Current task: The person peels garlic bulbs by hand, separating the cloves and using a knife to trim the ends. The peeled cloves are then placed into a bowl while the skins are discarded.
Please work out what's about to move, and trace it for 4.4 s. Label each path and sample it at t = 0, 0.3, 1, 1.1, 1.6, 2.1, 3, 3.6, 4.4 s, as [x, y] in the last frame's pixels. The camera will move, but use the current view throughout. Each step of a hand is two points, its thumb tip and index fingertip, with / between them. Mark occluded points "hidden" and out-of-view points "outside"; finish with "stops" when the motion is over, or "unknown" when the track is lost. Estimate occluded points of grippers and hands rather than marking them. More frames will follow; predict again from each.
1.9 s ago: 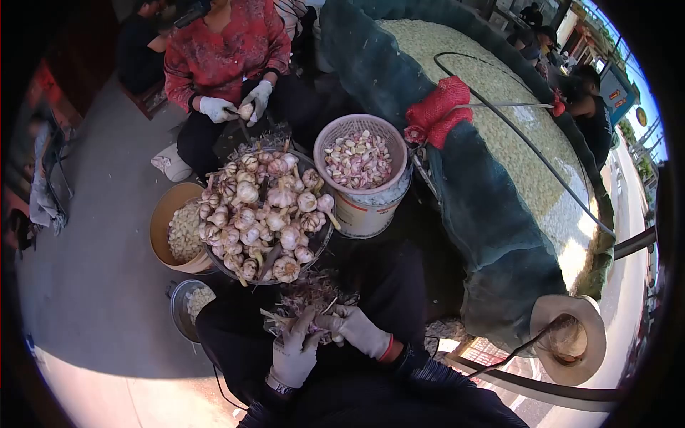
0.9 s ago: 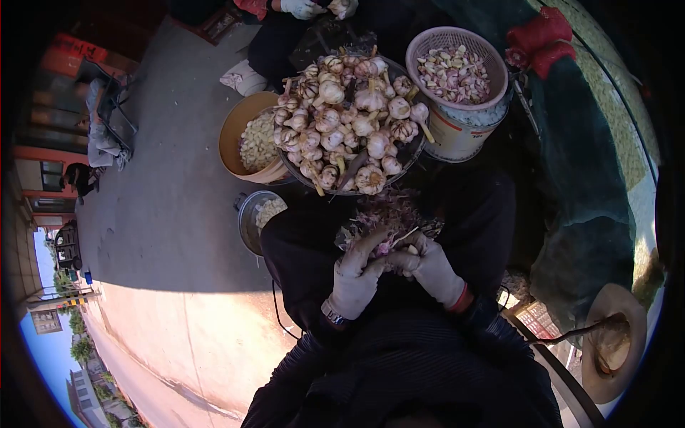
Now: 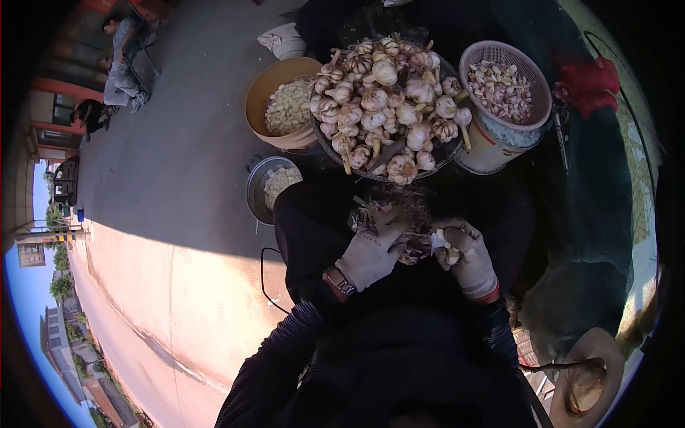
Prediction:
split garlic bulb: [412, 247] [406, 242] [379, 228] [364, 229] [378, 235] [360, 239] [364, 244] [365, 234] [360, 243]
left hand: [399, 245]/[409, 219] [389, 229]/[409, 220] [361, 211]/[388, 199] [350, 208]/[381, 196] [369, 213]/[385, 201] [350, 219]/[367, 207] [356, 220]/[382, 209] [350, 218]/[381, 210] [338, 214]/[371, 207]
right hand: [448, 232]/[434, 232] [422, 228]/[420, 223] [368, 238]/[367, 215] [363, 238]/[361, 218] [384, 205]/[378, 191] [375, 238]/[366, 217] [354, 258]/[359, 235] [360, 256]/[364, 244] [355, 258]/[354, 241]

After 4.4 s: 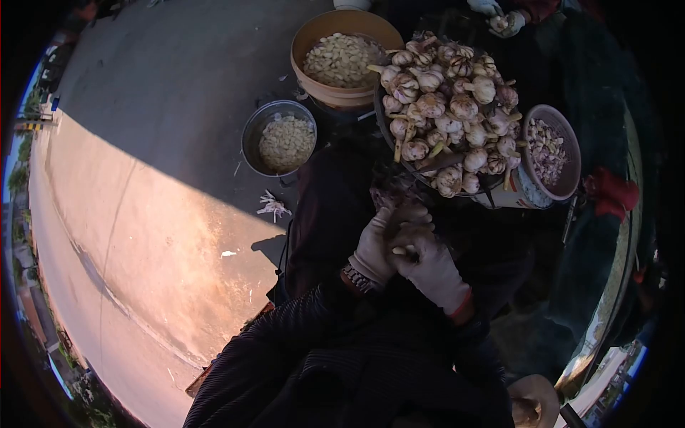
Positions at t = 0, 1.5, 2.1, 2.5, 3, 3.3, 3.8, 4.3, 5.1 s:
split garlic bulb: [400, 244] [390, 224] [412, 231] [429, 249] [439, 257] [433, 256] [437, 257] [443, 260] [435, 249]
left hand: [384, 204]/[420, 210] [386, 209]/[403, 200] [400, 206]/[428, 201] [428, 223]/[453, 221] [442, 246]/[449, 240] [436, 245]/[445, 238] [438, 257]/[442, 249] [440, 255]/[443, 253] [437, 240]/[452, 236]
right hand: [392, 259]/[397, 241] [375, 90]/[381, 80] [439, 250]/[439, 238] [424, 253]/[444, 242] [446, 254]/[444, 251] [438, 252]/[435, 254] [442, 262]/[438, 262] [474, 257]/[461, 259] [456, 257]/[451, 250]

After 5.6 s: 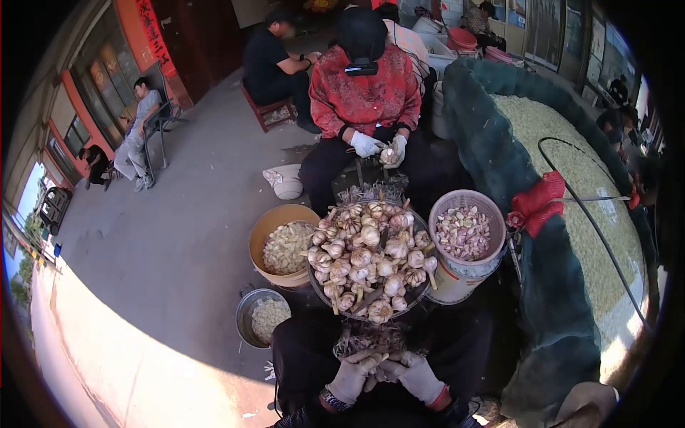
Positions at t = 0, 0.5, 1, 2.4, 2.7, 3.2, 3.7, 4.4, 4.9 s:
split garlic bulb: [380, 365] [378, 363] [280, 284] hidden hidden hidden hidden hidden hidden
small garlic clove: hidden hidden hidden [380, 358] [385, 363] [385, 362] [388, 361] [378, 369] [322, 335]
left hand: [376, 358]/[387, 355] [378, 357]/[387, 357] [277, 278]/[284, 273] [378, 361]/[382, 350] [382, 370]/[385, 358] [382, 367]/[384, 357] [385, 365]/[389, 356] [380, 378]/[383, 372] [322, 341]/[325, 335]
right hand: [381, 367]/[379, 371] [386, 370]/[385, 374] [385, 364]/[380, 370] [384, 360]/[381, 357] [392, 364]/[387, 361] [393, 361]/[387, 359] [391, 363]/[385, 362] [388, 374]/[380, 368] [410, 324]/[411, 326]

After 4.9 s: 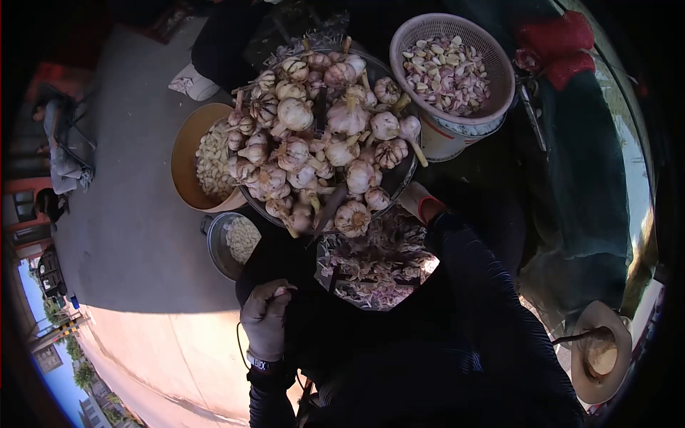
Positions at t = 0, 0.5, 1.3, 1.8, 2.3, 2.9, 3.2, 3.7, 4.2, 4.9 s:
small garlic clove: [284, 289] hidden hidden hidden hidden hidden hidden [279, 296] [254, 304] [299, 315]
left hand: [288, 297]/[286, 289] [280, 269]/[281, 257] [287, 259]/[287, 255] [296, 259]/[294, 243] [305, 260]/[304, 248] [293, 281]/[291, 270] [294, 280]/[291, 276] [283, 296]/[277, 289] [260, 306]/[253, 298] [303, 313]/[299, 304]
right hand: [401, 203]/[402, 204] [404, 195]/[403, 196] [407, 196]/[405, 196] [397, 202]/[395, 200] [375, 230]/[372, 227] [339, 277]/[341, 265] [360, 297]/[342, 286] [337, 299]/[340, 302] [199, 211]/[207, 208] [301, 320]/[297, 310]

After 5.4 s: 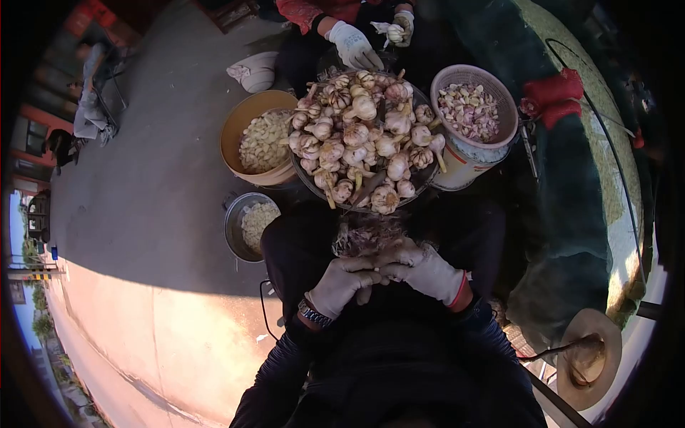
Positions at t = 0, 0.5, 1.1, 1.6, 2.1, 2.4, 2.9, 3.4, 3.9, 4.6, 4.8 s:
small knife: hidden [440, 185] [419, 253] [429, 256] [460, 247] [450, 250] [448, 251] [455, 249] [450, 248] [457, 253] [444, 260]
small garlic clove: [377, 269] [390, 259] [372, 235] [393, 243] [407, 259] [409, 263] [410, 265] [403, 257] [406, 262] [416, 265] [412, 259]
left hand: [374, 275]/[382, 271] [393, 270]/[395, 262] [377, 234]/[381, 234] [397, 246]/[399, 241] [409, 259]/[407, 253] [410, 265]/[406, 261] [413, 270]/[410, 265] [403, 265]/[407, 258] [407, 270]/[408, 261] [416, 269]/[419, 263] [411, 264]/[415, 257]
right hand: [390, 277]/[379, 270] [431, 193]/[442, 177] [438, 259]/[431, 249] [423, 261]/[421, 250] [441, 251]/[433, 244] [429, 262]/[423, 252] [428, 261]/[422, 254] [433, 260]/[431, 254] [430, 260]/[425, 251] [438, 263]/[433, 258] [424, 277]/[420, 275]

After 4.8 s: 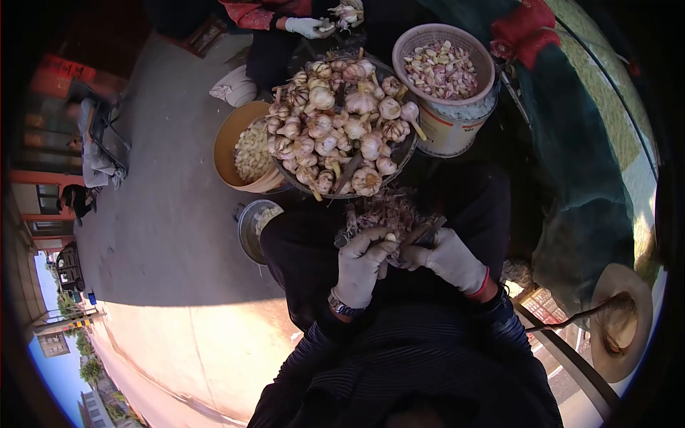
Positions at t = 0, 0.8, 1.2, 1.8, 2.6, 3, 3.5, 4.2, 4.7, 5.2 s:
small knife: [426, 233] [435, 226] [433, 225] [439, 217] [402, 229] [393, 219] [381, 225] hidden hidden hidden
small garlic clove: [391, 238] [399, 245] [398, 244] [378, 237] [381, 246] [363, 247] [224, 165] hidden hidden hidden
pink unpeeled garlic clove: hidden hidden hidden hidden hidden hidden hidden [321, 237] [381, 238] [399, 238]
left hand: [390, 243]/[394, 235] [393, 250]/[400, 235] [395, 255]/[402, 234] [371, 236]/[385, 229] [373, 244]/[383, 240] [358, 244]/[370, 243] [220, 175]/[221, 165] [285, 220]/[328, 197] [353, 228]/[385, 206] [393, 245]/[396, 232]
right hand: [406, 255]/[404, 254] [416, 238]/[408, 234] [415, 230]/[407, 230] [429, 226]/[417, 227] [388, 255]/[389, 253] [383, 236]/[380, 242] [374, 241]/[378, 249] [347, 248]/[350, 235] [385, 245]/[391, 232] [399, 251]/[403, 237]

